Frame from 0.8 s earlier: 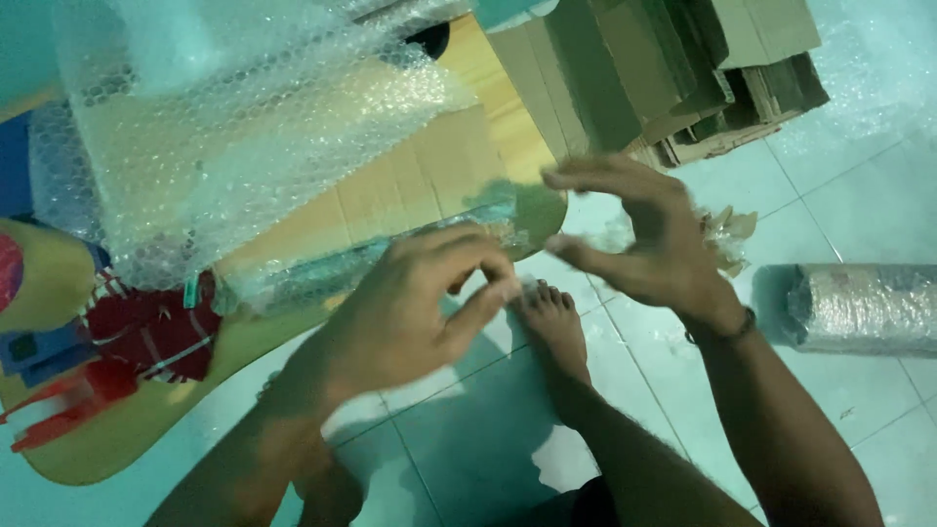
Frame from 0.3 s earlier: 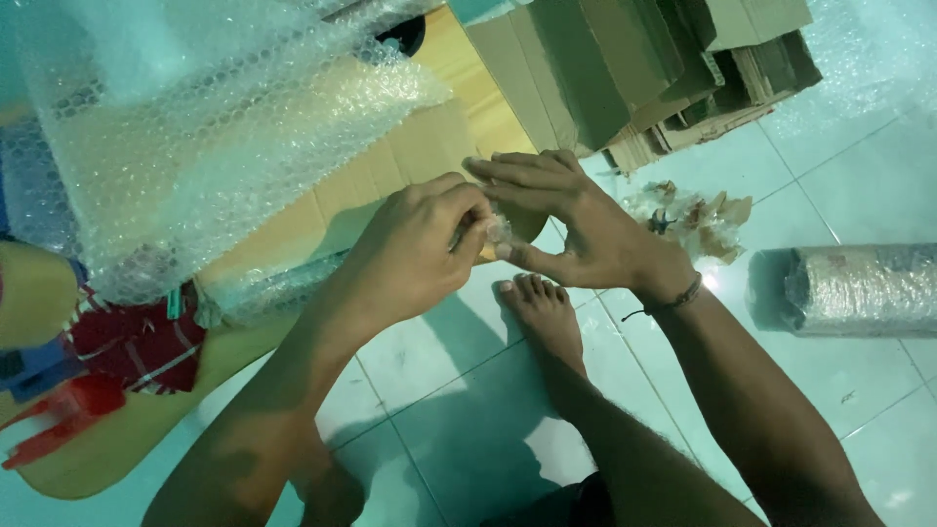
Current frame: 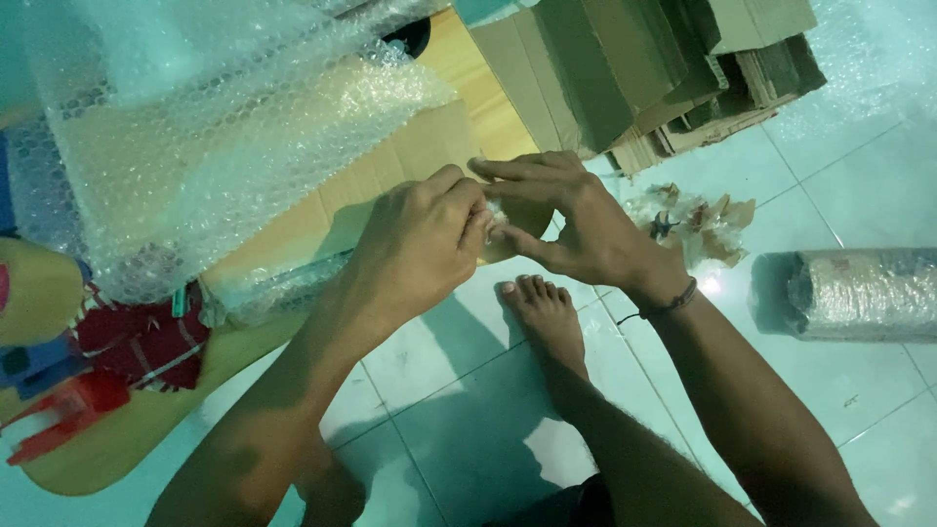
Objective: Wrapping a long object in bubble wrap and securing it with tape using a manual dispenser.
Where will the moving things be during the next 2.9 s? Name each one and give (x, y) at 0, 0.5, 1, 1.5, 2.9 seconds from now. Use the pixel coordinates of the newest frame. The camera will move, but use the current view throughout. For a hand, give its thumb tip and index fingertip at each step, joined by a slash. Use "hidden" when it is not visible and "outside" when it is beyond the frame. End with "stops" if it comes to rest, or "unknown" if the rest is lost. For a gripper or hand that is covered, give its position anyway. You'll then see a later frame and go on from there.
clear bubble wrap sheet: (212, 129) (212, 129) (212, 129) (212, 129) (213, 83)
left hand: (486, 213)/(476, 217) (479, 197)/(468, 213) (488, 204)/(441, 180) (423, 200)/(397, 200) (46, 153)/outside
right hand: (495, 234)/(474, 189) (488, 231)/(508, 104) (491, 208)/(508, 101) (507, 158)/(494, 114) (406, 121)/(401, 95)

